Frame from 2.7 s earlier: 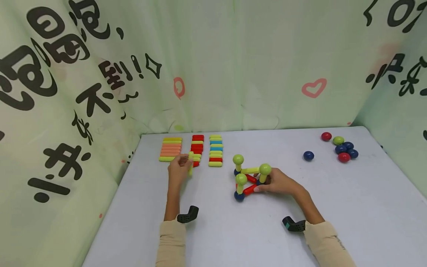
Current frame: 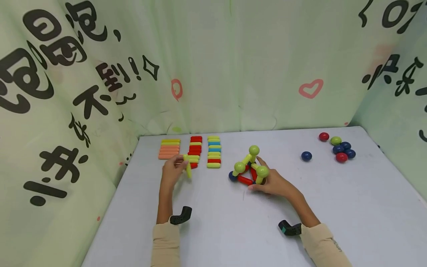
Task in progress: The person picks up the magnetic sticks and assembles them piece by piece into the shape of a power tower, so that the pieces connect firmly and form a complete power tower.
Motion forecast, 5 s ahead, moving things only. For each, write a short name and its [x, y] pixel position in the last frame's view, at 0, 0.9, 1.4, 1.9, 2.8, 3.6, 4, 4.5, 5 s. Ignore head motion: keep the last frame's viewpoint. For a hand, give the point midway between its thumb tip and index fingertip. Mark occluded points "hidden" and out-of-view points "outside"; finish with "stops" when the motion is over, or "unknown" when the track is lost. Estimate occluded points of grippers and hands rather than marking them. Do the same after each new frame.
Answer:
magnetic stick and ball tower: [249, 170] [248, 171] [248, 171] [245, 170] [244, 170] [247, 170] [248, 171] [244, 179] [244, 179]
long yellow-green magnetic stick: [246, 160] [245, 161] [244, 161] [242, 162] [242, 163] [243, 163] [243, 163] [236, 172] hidden
long yellow-green magnetic stick: [188, 168] [239, 178] [239, 179] [240, 178] [240, 177] [245, 179] [246, 178] [246, 187] [245, 187]
short red magnetic stick: [193, 165] [193, 165] [193, 165] [193, 165] [193, 165] [191, 166] [190, 166] [204, 164] [234, 172]
left hand: [194, 160] [238, 174] [239, 168] [238, 161] [238, 164] [216, 163] [198, 167] [214, 164] [239, 169]
right hand: [258, 171] [256, 171] [254, 171] [255, 171] [255, 172] [256, 175] [257, 176] [258, 187] [256, 188]

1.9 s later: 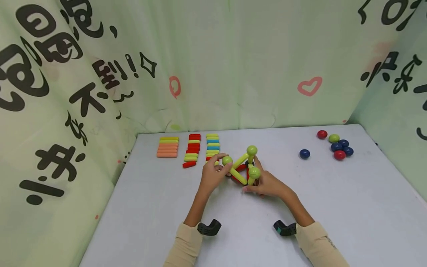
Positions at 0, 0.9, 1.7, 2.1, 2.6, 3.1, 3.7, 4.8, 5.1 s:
magnetic stick and ball tower: [244, 168] [243, 168] [245, 168] [247, 169] [242, 177] [242, 177] [242, 177] [242, 183] [242, 181]
long yellow-green magnetic stick: hidden hidden [252, 166] [253, 165] [246, 170] [245, 170] stops
long yellow-green magnetic stick: [241, 160] [240, 161] [241, 161] [241, 161] [234, 170] hidden hidden hidden hidden
long yellow-green magnetic stick: [238, 176] [239, 175] [243, 177] [245, 177] [244, 185] [243, 185] [243, 183] [249, 185] [249, 182]
short red magnetic stick: [189, 164] [189, 164] [189, 164] [189, 164] [202, 162] [232, 170] [233, 168] [235, 178] [235, 176]
short yellow-green magnetic stick: [212, 163] [212, 163] [212, 163] [212, 163] [212, 163] hidden hidden [215, 167] [221, 153]
left hand: [236, 159] [237, 163] [214, 161] [196, 165] [213, 162] [237, 167] [238, 164] [223, 166] [227, 152]
right hand: [254, 169] [253, 170] [254, 173] [256, 174] [256, 185] [255, 186] [254, 186] [256, 181] [256, 178]

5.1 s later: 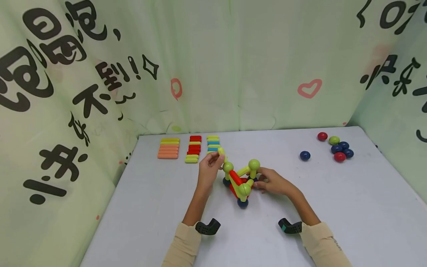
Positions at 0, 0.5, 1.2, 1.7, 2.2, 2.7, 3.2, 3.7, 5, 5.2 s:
long yellow-green magnetic stick: [250, 183] [249, 183] [249, 183] [248, 187] [246, 190] [242, 180] [242, 181] [245, 182] [240, 181] [240, 182]
short red magnetic stick: [236, 177] [236, 178] [237, 180] [234, 180] [232, 179] [231, 165] hidden hidden [231, 164] [231, 163]
short yellow-green magnetic stick: [222, 154] [233, 157] [242, 166] [241, 169] [242, 169] [244, 161] stops
short red magnetic stick: [213, 160] [213, 160] [213, 160] [216, 160] [212, 169] [223, 156] [238, 166] [242, 173] stops
left hand: [228, 153] [239, 153] [245, 160] [223, 162] [219, 169] [231, 155] [245, 167] [249, 173] [216, 161] [217, 162]
right hand: [256, 179] [257, 178] [255, 177] [255, 184] [254, 187] [253, 182] [252, 183] stops

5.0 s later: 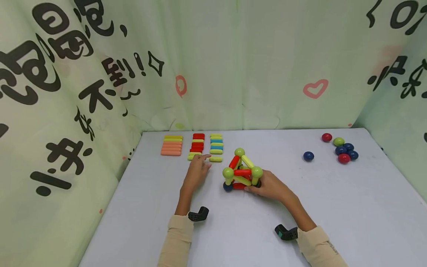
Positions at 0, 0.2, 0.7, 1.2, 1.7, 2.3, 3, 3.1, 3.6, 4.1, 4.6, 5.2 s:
short yellow-green magnetic stick: [216, 159] [216, 160] [217, 156] [239, 143] stops
short yellow-green magnetic stick: [191, 158] [191, 158] [191, 158] [191, 158] [194, 159] [197, 159] [236, 154] [244, 157] [259, 164] stops
left hand: [219, 160] [220, 160] [225, 158] [246, 145] [220, 148] [204, 161] [243, 156] [251, 158] [265, 163] [238, 150] [198, 154] [202, 157]

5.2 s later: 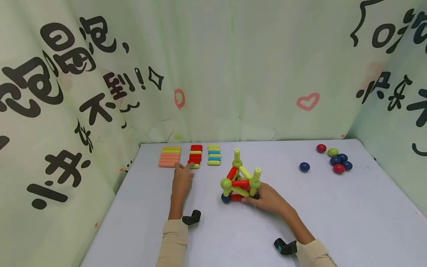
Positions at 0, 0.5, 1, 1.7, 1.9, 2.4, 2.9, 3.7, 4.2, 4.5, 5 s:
long yellow-green magnetic stick: [240, 191] [240, 191] [241, 192] [241, 191] [241, 191] [241, 191] [242, 192] [241, 191] [241, 191] [247, 194] [249, 194]
short yellow-green magnetic stick: [194, 166] [195, 173] [224, 172] [226, 173] [227, 173] [227, 173] [227, 173] [227, 173] [227, 173] [234, 179] [237, 182]
dark blue magnetic ball: [304, 167] [304, 167] [304, 167] [304, 167] [304, 167] [303, 167] [261, 148] [238, 146] [239, 146] [237, 149] [236, 151]
left hand: [200, 168] [204, 173] [230, 172] [233, 174] [233, 173] [240, 174] [242, 173] [236, 174] [232, 180] [234, 185] [238, 173]
right hand: [249, 193] [249, 193] [249, 192] [258, 192] [275, 176] [302, 166] [264, 147] [259, 142] [334, 154] [341, 164] [335, 163]

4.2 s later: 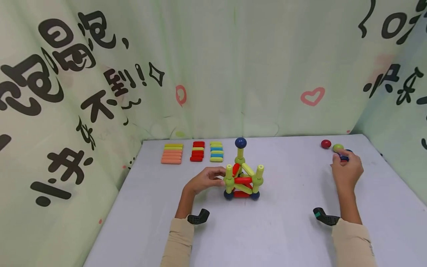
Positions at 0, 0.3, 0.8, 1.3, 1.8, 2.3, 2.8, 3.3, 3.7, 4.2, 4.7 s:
long yellow-green magnetic stick: [244, 188] [249, 191] [251, 191] [256, 190] hidden hidden hidden hidden hidden hidden hidden
short red magnetic stick: [236, 169] [238, 171] [238, 172] [240, 177] [241, 179] [241, 179] [245, 179] stops
short red magnetic stick: [244, 180] [248, 183] [251, 183] [256, 182] [258, 180] [258, 179] [260, 172] [259, 169] [259, 169] [258, 170] hidden
short yellow-green magnetic stick: [240, 153] [238, 156] [238, 158] [237, 160] [237, 161] [236, 162] stops
short yellow-green magnetic stick: [260, 171] [265, 170] [265, 170] [267, 166] [267, 163] [266, 163] [262, 157] stops
short yellow-green magnetic stick: [229, 171] [236, 177] [238, 180] [245, 182] [248, 182] [249, 182] [256, 180] stops
dark blue magnetic ball: [241, 143] [239, 146] [238, 148] [238, 149] [236, 150] [236, 151] stops
red magnetic ball: [343, 165] [343, 164] [338, 162] [309, 156] [271, 152] [269, 152] [264, 146] stops
dark blue magnetic ball: [353, 162] [353, 162] [353, 162] [353, 162] [353, 162] [353, 162] [354, 161] [356, 165] [345, 155] [269, 158] [261, 171]
left hand: [234, 177] [236, 182] [241, 170] [248, 173] stops
right hand: [339, 151] [346, 161] [340, 159] [310, 154] [276, 151] [292, 147] [355, 153] [356, 162] [344, 151] [273, 159] [265, 170]

